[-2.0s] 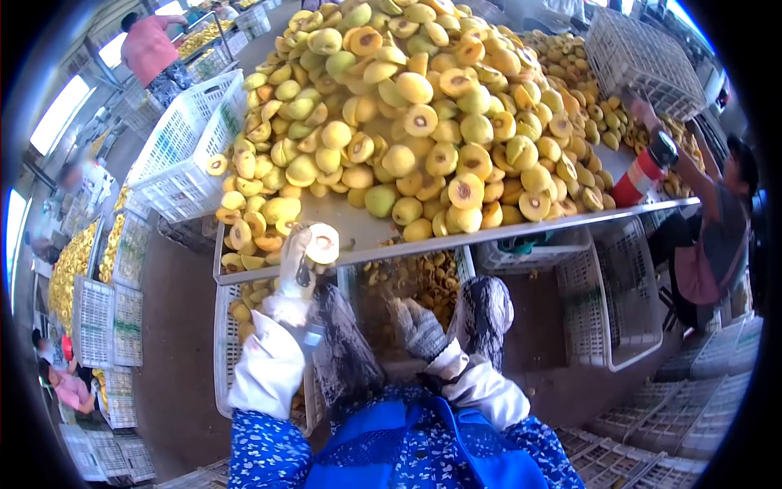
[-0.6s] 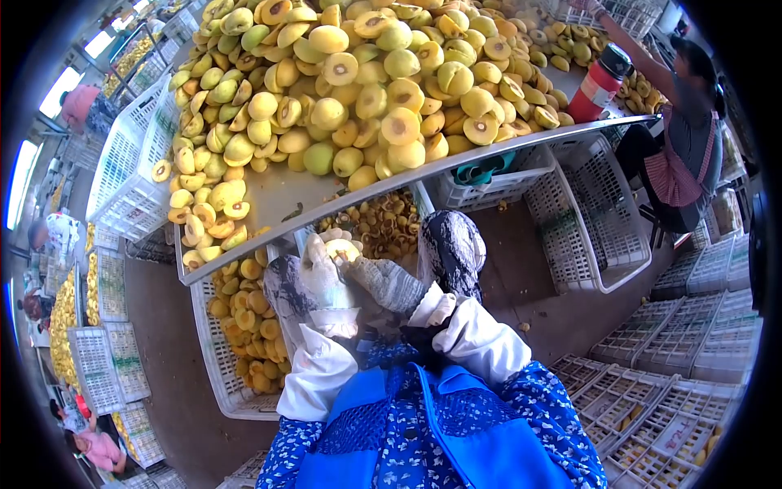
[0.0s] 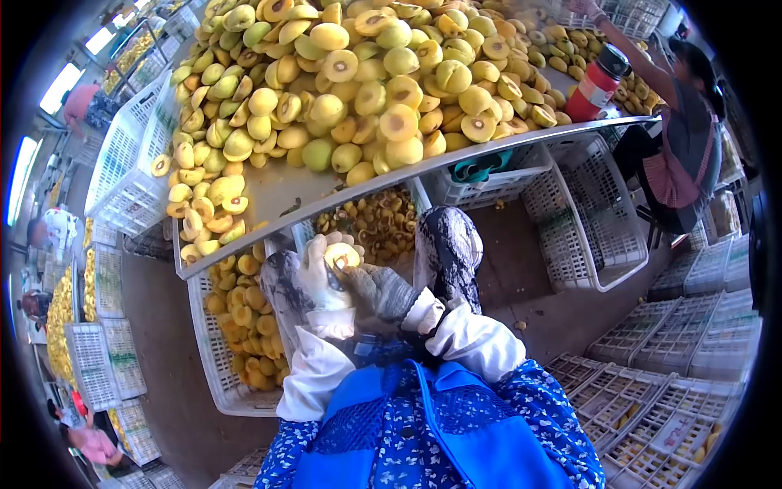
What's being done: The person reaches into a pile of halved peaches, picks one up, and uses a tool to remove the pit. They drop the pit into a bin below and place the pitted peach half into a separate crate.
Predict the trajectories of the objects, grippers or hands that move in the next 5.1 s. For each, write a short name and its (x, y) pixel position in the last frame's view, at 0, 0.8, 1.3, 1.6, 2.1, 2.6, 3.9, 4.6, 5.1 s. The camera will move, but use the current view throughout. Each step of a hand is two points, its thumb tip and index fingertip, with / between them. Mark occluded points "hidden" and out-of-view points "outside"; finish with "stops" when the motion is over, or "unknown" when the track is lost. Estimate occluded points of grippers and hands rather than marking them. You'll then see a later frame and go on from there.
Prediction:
yellow peach half: (342, 257) (348, 257) (259, 266) hidden hidden hidden hidden hidden hidden
yellow peach half: hidden hidden hidden hidden (264, 220) (320, 252) (336, 254) (344, 262) (315, 257)
pitting tool: (346, 274) (362, 287) (335, 257) (346, 269) (338, 235) (344, 235) (343, 274) (346, 280) (365, 278)
left hand: (317, 237)/(335, 238) (319, 233)/(351, 244) (233, 255)/(249, 246) (222, 235)/(205, 230) (261, 222)/(260, 203) (307, 253)/(322, 238) (310, 246)/(326, 241) (319, 242)/(346, 242) (288, 240)/(317, 233)
right hand: (352, 274)/(342, 276) (366, 275)/(362, 297) (344, 292)/(338, 280) (346, 259)/(346, 282) (328, 254)/(327, 244) (347, 263)/(341, 248) (349, 287)/(340, 268) (355, 293)/(346, 288) (361, 290)/(374, 284)

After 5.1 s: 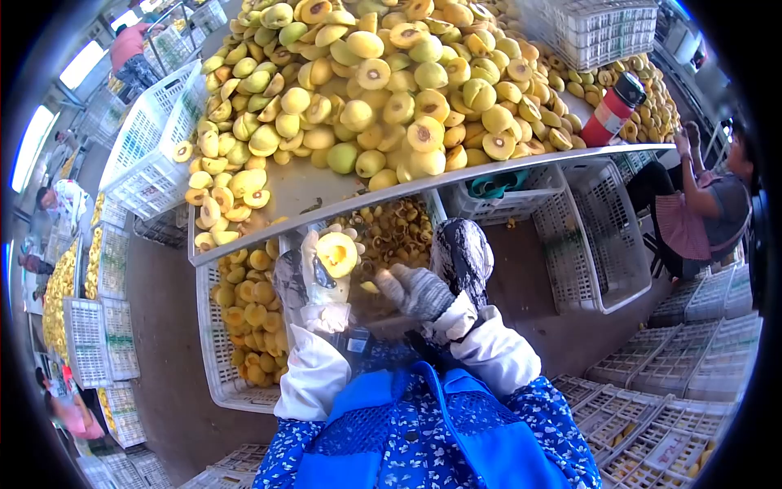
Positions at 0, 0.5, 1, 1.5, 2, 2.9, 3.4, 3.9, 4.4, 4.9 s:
yellow peach half: (336, 254) (350, 264) (346, 253) hidden hidden hidden hidden hidden hidden hidden
yellow peach half: (257, 198) (257, 198) (257, 198) (257, 198) (253, 184) (348, 215) (361, 232) (371, 244) (372, 261) (341, 246)
pitting tool: (382, 280) (348, 283) (372, 282) (360, 284) (365, 292) (365, 243) (365, 255) (373, 261) (379, 288) (390, 284)
left hand: (312, 235)/(340, 231) (328, 245)/(353, 244) (323, 234)/(345, 232) (247, 194)/(236, 171) (266, 213)/(265, 196) (328, 204)/(343, 202) (334, 218)/(351, 216) (350, 231)/(373, 234) (361, 240)/(382, 257) (319, 228)/(340, 225)
right hand: (378, 290)/(390, 286) (359, 282)/(350, 295) (380, 286)/(376, 292) (358, 293)/(370, 281) (362, 295)/(372, 289) (369, 254)/(367, 242) (369, 268)/(362, 253) (376, 256)/(380, 289) (383, 280)/(384, 307) (384, 283)/(399, 285)

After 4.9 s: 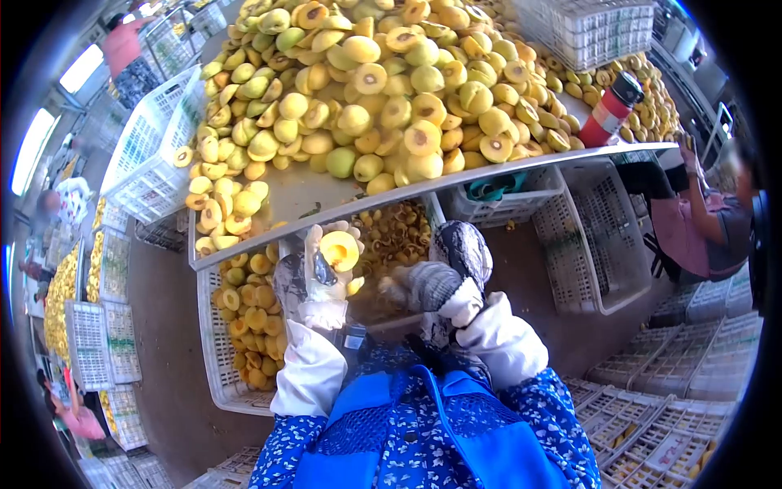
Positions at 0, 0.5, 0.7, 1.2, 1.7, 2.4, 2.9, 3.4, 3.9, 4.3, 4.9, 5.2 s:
yellow peach half: (338, 251) (333, 271) (250, 278) hidden hidden hidden hidden hidden hidden hidden hidden hidden
yellow peach half: (257, 191) (257, 191) (257, 191) (256, 182) (321, 242) (333, 261) (346, 261) (342, 266) (337, 254) (335, 256) (313, 262) hidden
pitting tool: (387, 287) (344, 301) (346, 271) (363, 271) (349, 255) (345, 270) (354, 291) (364, 305) (343, 288) (355, 316) (370, 227) (381, 264)
left hand: (317, 233)/(337, 230) (314, 249)/(338, 251) (244, 262)/(249, 261) (265, 191)/(257, 170) (298, 224)/(327, 222) (322, 245)/(350, 245) (328, 244)/(347, 246) (309, 247)/(347, 244) (322, 246)/(334, 233) (305, 248)/(326, 228) (307, 266)/(294, 245) (271, 232)/(239, 209)
right hand: (382, 286)/(397, 289) (352, 296)/(345, 316) (356, 281)/(346, 295) (369, 280)/(366, 282) (350, 261)/(358, 256) (357, 286)/(357, 273) (354, 286)/(344, 294) (365, 287)/(355, 304) (354, 294)/(344, 288) (362, 314)/(362, 329) (349, 245)/(347, 244) (369, 278)/(371, 268)

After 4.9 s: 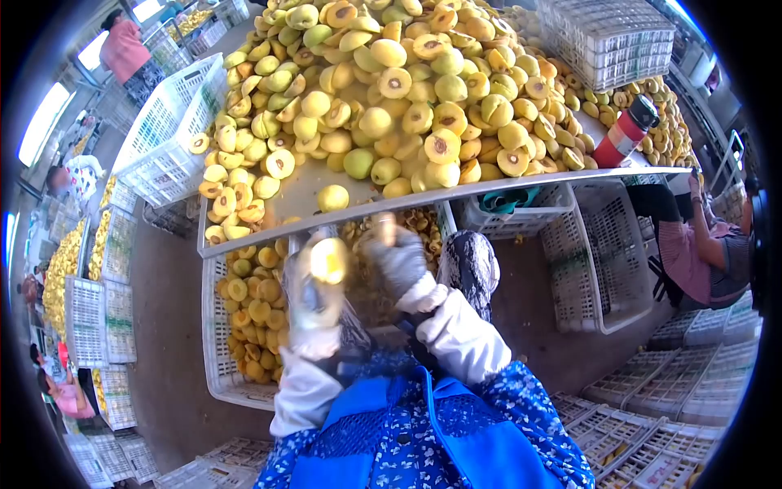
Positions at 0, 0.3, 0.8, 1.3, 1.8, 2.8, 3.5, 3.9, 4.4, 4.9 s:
yellow peach half: (332, 198) (332, 198) (312, 197) (343, 248) (361, 265) (334, 257) (289, 266) hidden hidden hidden
yellow peach half: (280, 164) (280, 164) (280, 164) (280, 164) (280, 164) (280, 164) (280, 164) (288, 163) (299, 162) (326, 188)
pitting tool: (386, 230) (393, 267) (388, 239) (356, 268) (363, 273) (379, 293) (386, 268) (372, 286) (390, 275) (408, 263)
left hand: (321, 263)/(310, 242) (286, 227)/(256, 201) (292, 184)/(321, 190) (336, 245)/(333, 234) (349, 248)/(365, 245) (309, 239)/(333, 236) (277, 255)/(278, 253) (273, 174)/(259, 155) (312, 160)/(295, 133) (408, 187)/(393, 162)
right hand: (364, 246)/(361, 245) (379, 280)/(383, 271) (397, 260)/(392, 252) (359, 278)/(356, 262) (371, 280)/(358, 282) (379, 294)/(383, 288) (385, 271)/(401, 274) (379, 295)/(374, 284) (383, 288)/(386, 292) (393, 267)/(393, 270)

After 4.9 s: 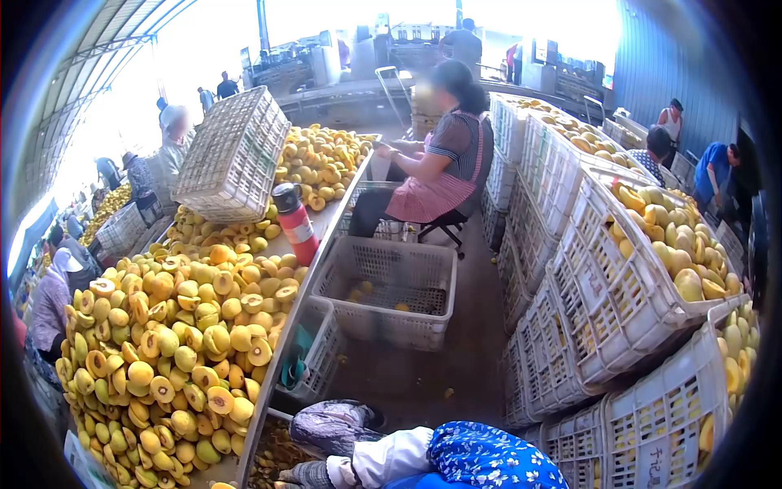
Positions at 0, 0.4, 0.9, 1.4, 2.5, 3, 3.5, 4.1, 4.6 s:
yellow peach half: (210, 486) (237, 488) outside outside (269, 485) (280, 486) outside hidden hidden
yellow peach half: hidden hidden hidden outside outside outside outside (176, 488) outside
pitting tool: (285, 477) (284, 483) (277, 485) outside outside outside outside outside outside
left hand: (229, 446)/(210, 442) (240, 472)/(228, 470) outside/(242, 480) outside/(251, 483) (250, 484)/(253, 480) (265, 480)/(274, 478) outside (196, 487)/(187, 488) outside
right hand: (281, 488)/(287, 488) outside/(283, 485) outside/(283, 483) outside/(279, 485) outside outside outside outside outside

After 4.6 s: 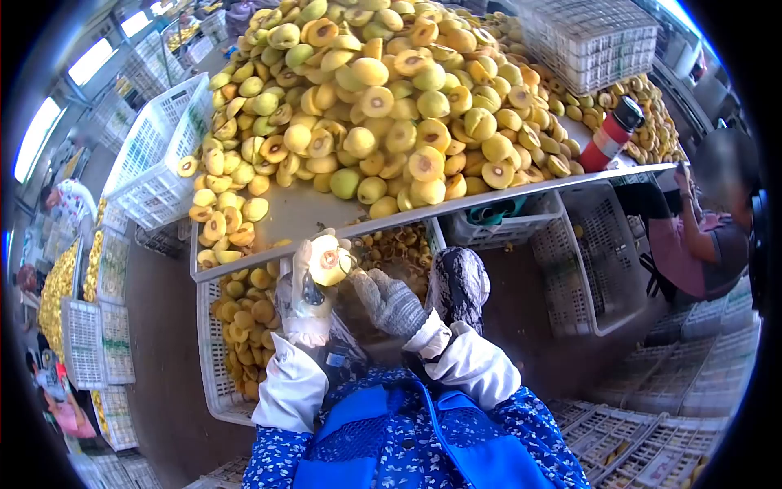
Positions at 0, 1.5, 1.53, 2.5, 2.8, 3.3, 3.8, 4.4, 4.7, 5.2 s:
yellow peach half: (329, 260) (380, 275) (381, 275) (394, 287) (382, 291) hidden hidden hidden hidden hidden
yellow peach half: hidden hidden hidden hidden hidden hidden hidden (300, 253) (331, 270) (352, 278)
pitting tool: (356, 275) (372, 294) (373, 293) (388, 303) (374, 320) (381, 301) (370, 297) (354, 275) (355, 284) (356, 291)
left hand: (302, 243)/(328, 235) (345, 261)/(359, 256) (347, 260)/(360, 256) (382, 275)/(388, 274) (363, 272)/(378, 272) (249, 269)/(235, 259) (282, 157)/(269, 135) (287, 235)/(299, 230) (307, 256)/(327, 247) (326, 266)/(340, 256)
right hand: (362, 292)/(353, 280) (374, 306)/(374, 288) (373, 304)/(374, 288) (388, 304)/(392, 326) (379, 315)/(377, 340) (380, 290)/(378, 315) (369, 292)/(371, 313) (361, 288)/(358, 295) (355, 296)/(353, 287) (358, 302)/(355, 292)

